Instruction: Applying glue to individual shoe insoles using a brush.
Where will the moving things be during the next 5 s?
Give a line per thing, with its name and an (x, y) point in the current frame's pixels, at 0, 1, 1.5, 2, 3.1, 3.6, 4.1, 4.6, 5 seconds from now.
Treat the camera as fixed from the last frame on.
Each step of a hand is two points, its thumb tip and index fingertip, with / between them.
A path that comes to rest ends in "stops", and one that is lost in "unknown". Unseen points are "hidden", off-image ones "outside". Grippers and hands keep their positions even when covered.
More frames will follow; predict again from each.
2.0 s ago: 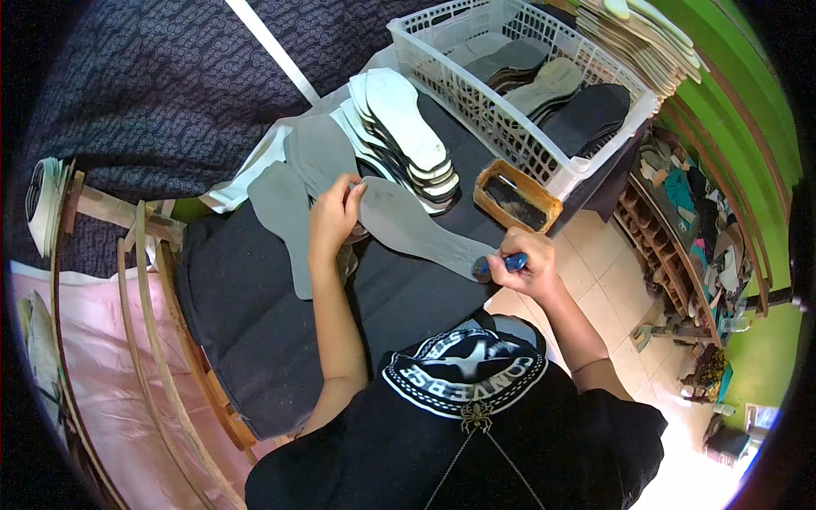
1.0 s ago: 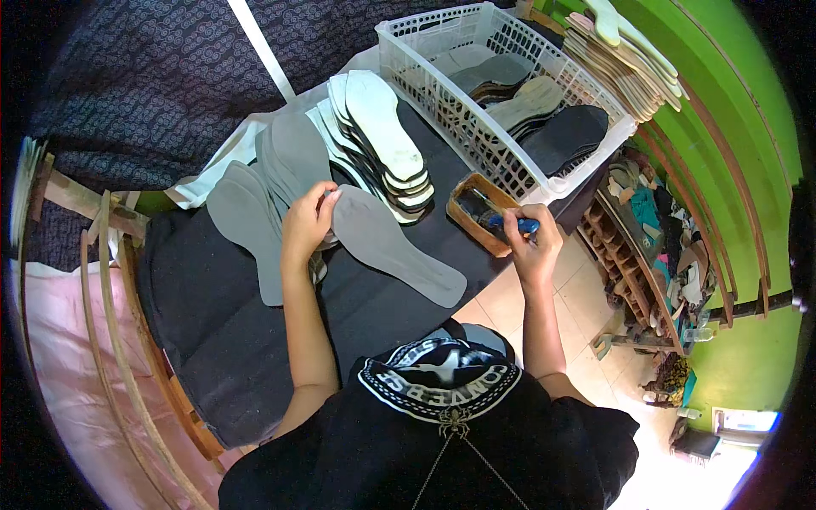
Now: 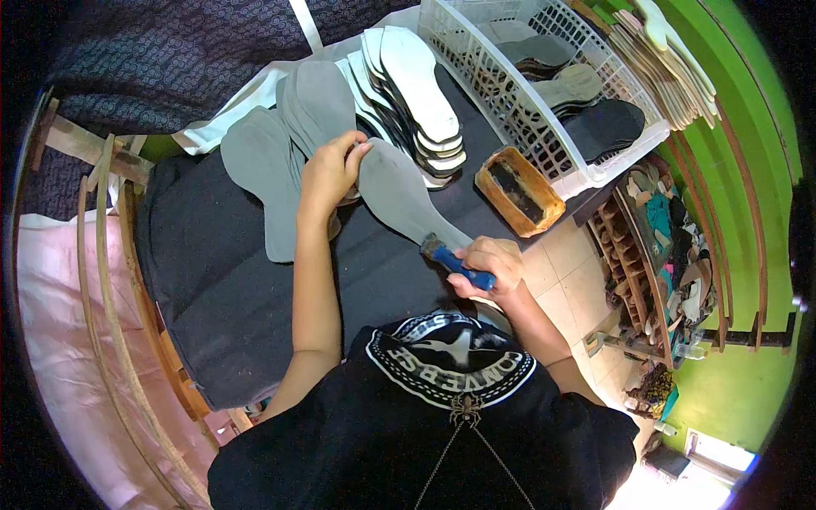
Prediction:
blue-handled glue brush: (454, 263) (484, 284) (484, 281) (486, 293) (511, 272) (510, 274) (500, 253) (486, 234) (526, 255)
right hand: (449, 274)/(470, 265) (487, 276)/(498, 281) (497, 273)/(502, 276) (497, 285)/(503, 290) (524, 263)/(526, 268) (519, 259)/(527, 268) (518, 241)/(519, 246) (497, 224)/(506, 230) (548, 239)/(549, 247)

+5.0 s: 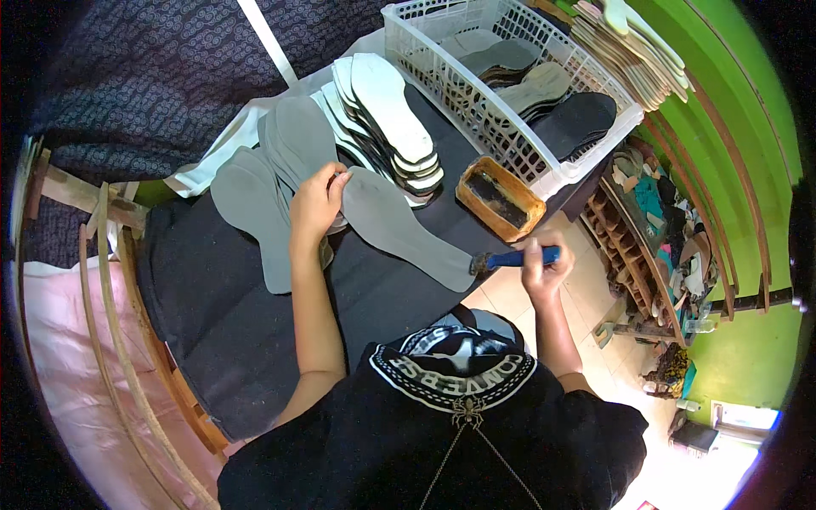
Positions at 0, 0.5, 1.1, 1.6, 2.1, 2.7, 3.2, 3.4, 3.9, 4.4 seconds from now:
blue-handled glue brush: (513, 259) (532, 214) stops
gray shoe insole: (403, 235) (402, 230) (466, 63) (554, 9) outside (474, 40) (479, 47) (464, 53) (465, 42) (465, 42)
left hand: (346, 175)/(342, 173) (344, 166)/(342, 165) outside outside outside outside outside (430, 3)/outside (389, 5)/outside (216, 141)/(204, 132)
right hand: (532, 240)/(535, 248) (549, 209)/(555, 212) (571, 218)/(574, 201) (611, 1)/outside outside (518, 13)/(518, 18) (511, 32)/(511, 33) (505, 32)/(506, 31) outside (308, 67)/(318, 62)

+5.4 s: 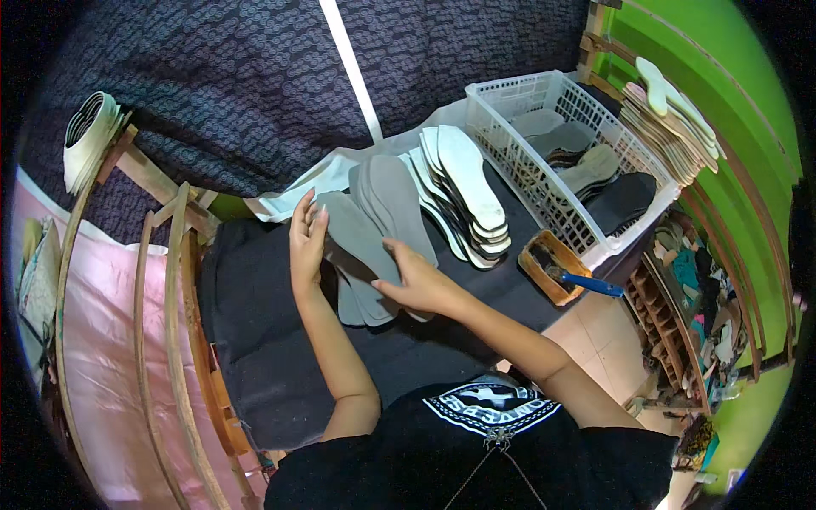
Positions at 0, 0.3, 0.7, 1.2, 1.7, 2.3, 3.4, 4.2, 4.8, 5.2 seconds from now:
blue-handled glue brush: (581, 280) (581, 280) (581, 280) (581, 280) (578, 282) (578, 273) (602, 285) (518, 316) (478, 313) (517, 321)
gray shoe insole: (371, 247) (454, 276) (475, 303) (494, 302) (499, 290) (500, 291) (513, 303) (508, 303) (511, 305) (502, 305)
left hand: (326, 214)/(312, 192) (397, 257)/(404, 213) (420, 282)/(436, 250) (442, 273)/(454, 250) (445, 245)/(452, 228) (447, 244)/(453, 227) (450, 271)/(447, 259) (444, 282)/(444, 287) stops
right hand: (382, 285)/(392, 242) (482, 307)/(476, 269) (495, 323)/(484, 294) (601, 294)/(627, 286) (587, 282)/(590, 274) (583, 286)/(587, 276) (626, 300)/(627, 288) (531, 308)/(532, 301) (471, 313)/(486, 303) (504, 314)/(518, 298)

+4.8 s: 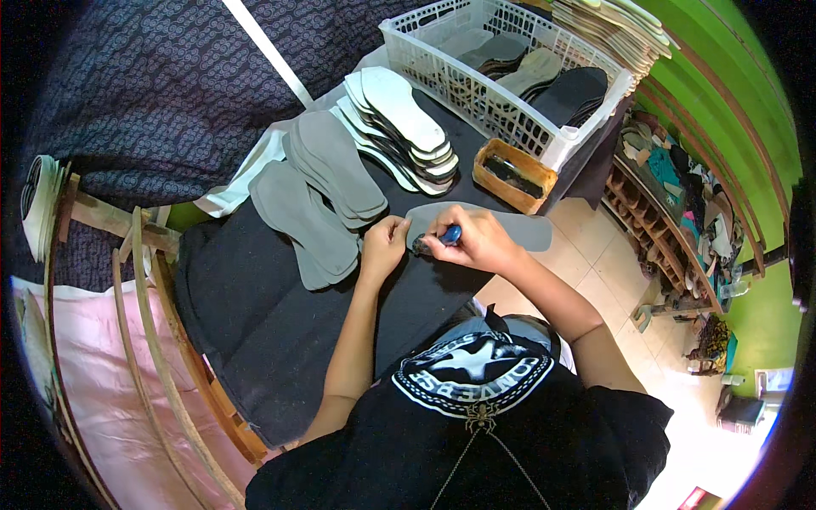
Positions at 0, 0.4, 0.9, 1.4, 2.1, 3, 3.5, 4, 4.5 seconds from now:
blue-handled glue brush: (437, 240) (482, 238) (489, 230) (461, 222) (471, 222) (519, 210) (478, 214) (457, 210) (492, 200)
gray shoe insole: (478, 227) (468, 230) (471, 230) (475, 237) stops
right hand: (432, 243)/(445, 228) (468, 236)/(479, 215) (484, 220)/(501, 205) (459, 212)/(472, 200) (473, 216)/(487, 200) (514, 194)/(526, 181) (473, 207)/(489, 187) (455, 200)/(470, 184) (487, 192)/(502, 178)

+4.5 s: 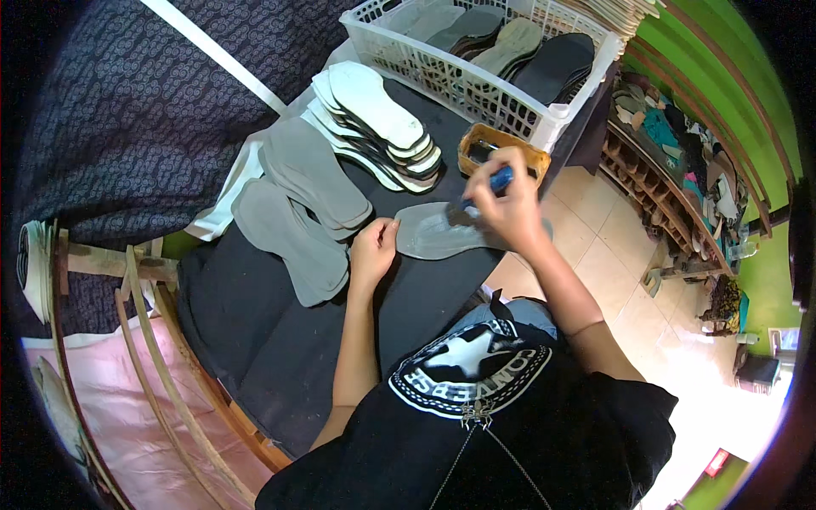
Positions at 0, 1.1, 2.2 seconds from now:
right hand: (474, 184)/(489, 168) (464, 188)/(482, 169) (456, 180)/(473, 159)

